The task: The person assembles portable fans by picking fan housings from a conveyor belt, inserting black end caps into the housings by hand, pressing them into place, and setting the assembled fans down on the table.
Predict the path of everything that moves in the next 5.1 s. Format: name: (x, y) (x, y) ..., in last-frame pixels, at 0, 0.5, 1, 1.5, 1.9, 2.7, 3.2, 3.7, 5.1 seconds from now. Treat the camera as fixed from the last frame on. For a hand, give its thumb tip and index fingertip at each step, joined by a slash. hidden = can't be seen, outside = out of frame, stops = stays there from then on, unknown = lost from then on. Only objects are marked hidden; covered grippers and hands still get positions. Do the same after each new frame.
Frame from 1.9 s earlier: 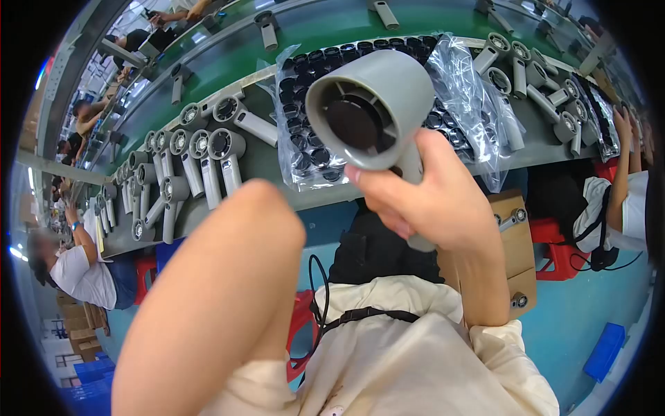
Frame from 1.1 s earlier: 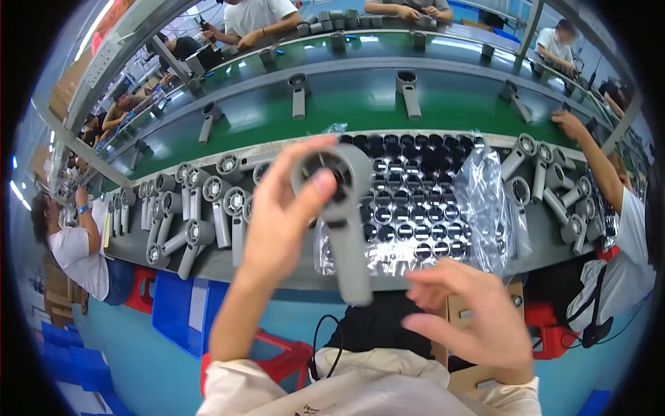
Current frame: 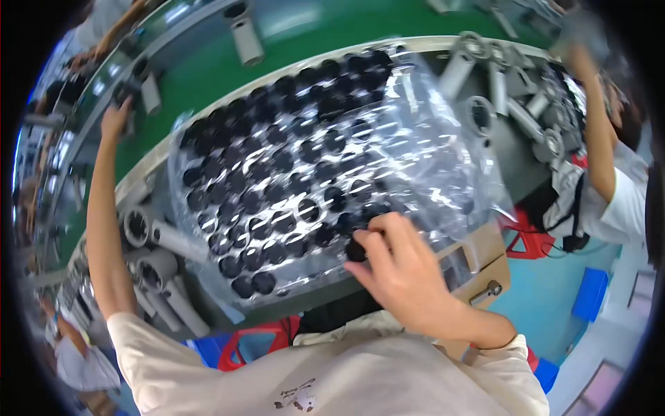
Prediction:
gray handheld fan housing: (125, 105) (84, 132) (197, 328) (309, 321) (334, 303) (347, 291) (316, 303) (303, 307) (280, 259)
left hand: (130, 96)/(121, 110) (83, 125)/(89, 127) (203, 374)/(202, 340) (331, 373)/(325, 324) (336, 361)/(322, 297) (346, 356)/(309, 296) (306, 358)/(267, 306) (292, 363)/(255, 313) (242, 299)/(256, 263)
right hand: (361, 267)/(365, 238) (361, 285)/(373, 265) (498, 129)/(494, 117) (494, 129)/(494, 123) (495, 132)/(495, 125) (422, 356)/(418, 351) (370, 370)/(333, 381) (338, 382)/(323, 380) (355, 271)/(357, 253)

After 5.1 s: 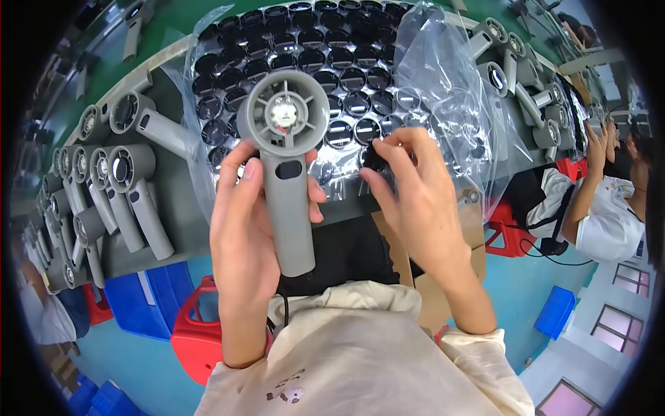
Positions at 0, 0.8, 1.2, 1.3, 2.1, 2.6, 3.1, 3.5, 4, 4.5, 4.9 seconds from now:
gray handheld fan housing: (286, 158) (285, 210) (261, 247) (255, 240) (271, 274) (259, 276) (265, 289) (268, 288) (277, 265) (277, 267) (279, 261)
round black end cap: (374, 157) (392, 216) (347, 190) (309, 224) (391, 248) (395, 251) (396, 291) (393, 283) (376, 260) (352, 269) (331, 271)
left hand: (246, 160)/(269, 134) (257, 242)/(245, 113) (272, 307)/(220, 143) (266, 304)/(216, 147) (320, 346)/(224, 154) (294, 364)/(205, 150) (348, 379)/(191, 147) (352, 399)/(206, 160) (330, 311)/(189, 153) (357, 351)/(187, 155) (335, 372)/(191, 150)
right hand: (375, 176)/(385, 149) (402, 233)/(433, 204) (358, 200)/(401, 159) (338, 244)/(324, 221) (381, 329)/(438, 206) (373, 332)/(443, 198) (415, 390)/(398, 232) (404, 379)/(390, 222) (381, 328)/(376, 209) (375, 296)/(376, 219) (364, 301)/(362, 217)

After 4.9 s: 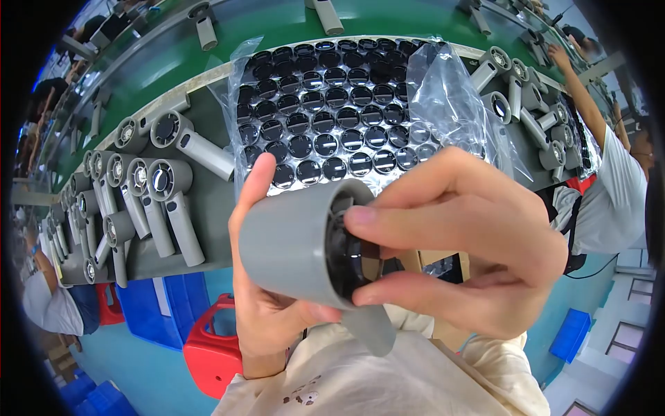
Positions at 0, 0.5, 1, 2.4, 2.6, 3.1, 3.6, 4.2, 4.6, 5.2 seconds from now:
gray handheld fan housing: (316, 254) (315, 257) (310, 274) (306, 237) (319, 249) (358, 199) (363, 286) (405, 243) (354, 307) (371, 361)
round black end cap: (355, 255) (371, 248) (406, 261) (343, 228) (352, 235) (361, 248) (402, 258) (423, 263) (367, 323) (368, 355)
gray handheld fan housing: (205, 26) (205, 26) (205, 26) (205, 26) (205, 26) (205, 26) (205, 26) (124, 72) (126, 59) (208, 82)
left hand: (355, 328)/(242, 170) (361, 326)/(248, 176) (366, 355)/(245, 177) (353, 298)/(229, 159) (344, 290)/(248, 147) (346, 282)/(263, 167) (356, 325)/(266, 237) (134, 76)/(122, 78) (117, 80)/(114, 78) (226, 105)/(209, 93)
right hand: (378, 284)/(376, 215) (384, 283)/(387, 211) (415, 314)/(416, 217) (355, 268)/(359, 169) (330, 260)/(312, 155) (341, 275)/(398, 110) (363, 387)/(386, 211) (432, 270)/(413, 201) (367, 339)/(344, 273) (372, 371)/(356, 326)

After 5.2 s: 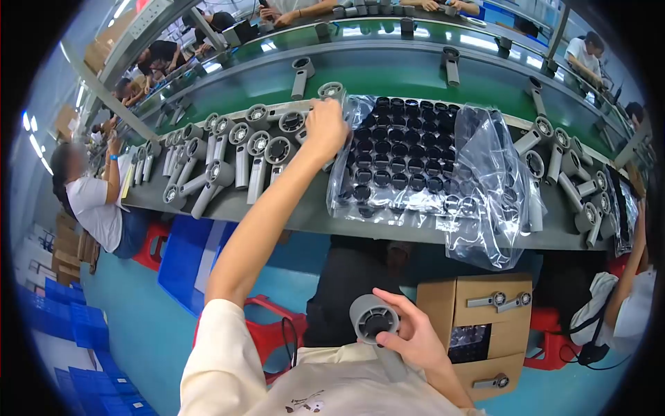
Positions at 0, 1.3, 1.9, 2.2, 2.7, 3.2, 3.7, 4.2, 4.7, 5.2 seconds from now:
gray handheld fan housing: (378, 331) (297, 265) (293, 239) (307, 244) (294, 251) (296, 245) (292, 239) (292, 272) (302, 269) (306, 291)
round black end cap: (378, 323) hidden hidden hidden hidden (293, 248) (292, 245) (292, 266) (302, 256) (299, 281)
gray handheld fan housing: (331, 102) hidden hidden hidden hidden hidden hidden hidden hidden (321, 111)
left hand: (339, 121)/(330, 109) (285, 275)/(288, 253) (289, 270)/(292, 250) (288, 274)/(291, 252) (295, 279)/(296, 254) (290, 278)/(289, 254) (290, 275)/(289, 253) (286, 277)/(284, 253) (276, 285)/(271, 261) (296, 296)/(294, 247)
right hand: (375, 340)/(378, 292) (306, 289)/(294, 263) (310, 262)/(296, 241) (317, 260)/(310, 238) (309, 285)/(302, 263) (306, 278)/(305, 267) (304, 274)/(306, 259) (287, 304)/(301, 316) (287, 294)/(309, 325) (294, 310)/(302, 330)

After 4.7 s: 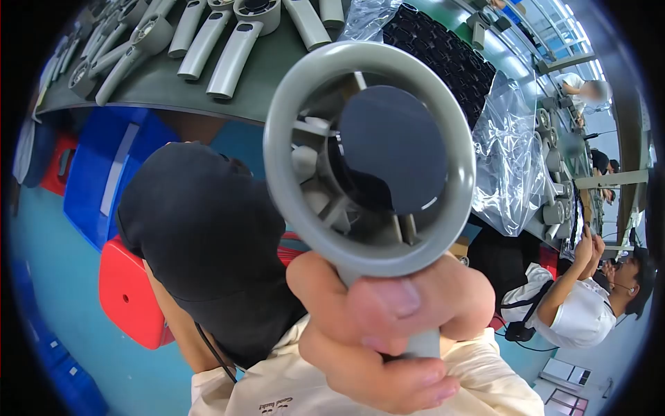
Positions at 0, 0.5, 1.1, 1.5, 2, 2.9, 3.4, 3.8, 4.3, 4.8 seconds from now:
gray handheld fan housing: (376, 192) (318, 255) (336, 102) (305, 104) (311, 94) (549, 206) (543, 191) (543, 181) (537, 177) (541, 200)
round black end cap: (390, 150) (314, 220) (337, 54) (311, 64) (318, 52) hidden hidden hidden (544, 166) (550, 190)
gray handheld fan housing: hidden hidden hidden hidden outside outside outside outside outside (513, 71)
left hand: (211, 217)/(202, 168) (335, 279)/(300, 129) outside/(296, 55) (225, 10)/(292, 58) (292, 4)/(299, 40) outside outside outside outside (521, 75)/(496, 82)
right hand: (334, 288)/(399, 365) (292, 301)/(306, 339) (327, 123)/(281, 174) (294, 183)/(302, 187) (558, 180)/(557, 177) (549, 218)/(556, 215) (543, 196)/(552, 194) (547, 187)/(556, 183) (543, 193)/(554, 187) (545, 215)/(554, 213)

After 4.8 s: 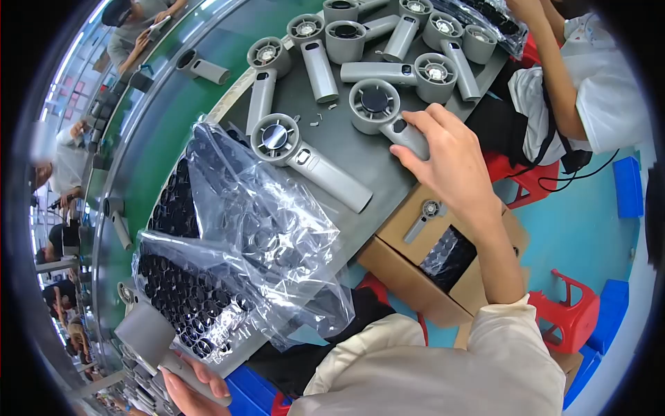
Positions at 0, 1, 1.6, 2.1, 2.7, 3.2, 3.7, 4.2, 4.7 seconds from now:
gray handheld fan housing: (388, 118) (367, 89) stops
round black end cap: (374, 99) (348, 75) hidden hidden hidden hidden hidden hidden hidden
gray handheld fan housing: (161, 352) (204, 351) (213, 349) (199, 354) (187, 365) (184, 364) (197, 359) (192, 369) (177, 360)
left hand: (165, 373)/(176, 352) (204, 380)/(204, 347) (204, 384)/(197, 364) (198, 388)/(192, 371) (195, 399)/(181, 388) (197, 394)/(182, 384) (206, 391)/(189, 386) (184, 390)/(186, 384) (171, 375)/(171, 369)
right hand: (406, 148)/(414, 119) (313, 127)/(314, 122) (301, 134)/(299, 121) (186, 367)/(167, 365) (171, 399)/(157, 401) (169, 391)/(161, 392) (183, 387)/(169, 390) (146, 371)/(143, 370) (203, 354)/(187, 346)

